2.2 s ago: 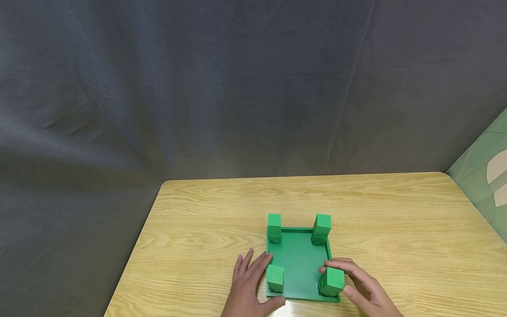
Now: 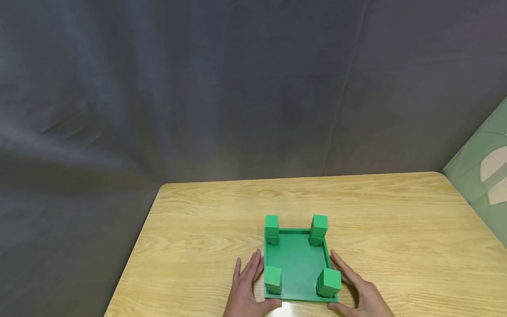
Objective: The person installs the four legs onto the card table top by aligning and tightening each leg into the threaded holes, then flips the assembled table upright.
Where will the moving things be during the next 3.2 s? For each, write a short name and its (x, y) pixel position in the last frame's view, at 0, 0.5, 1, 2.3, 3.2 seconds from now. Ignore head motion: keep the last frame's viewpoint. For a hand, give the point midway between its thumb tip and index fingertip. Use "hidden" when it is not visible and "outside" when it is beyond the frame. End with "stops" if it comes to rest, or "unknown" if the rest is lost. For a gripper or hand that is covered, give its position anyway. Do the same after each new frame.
green toy table with four legs: (298, 263) (298, 260) (303, 260) (312, 264) (310, 270)
left hand: (276, 272) (279, 272) (280, 279) (277, 265) (267, 252)
right hand: (333, 279) (336, 281) (348, 281) unknown

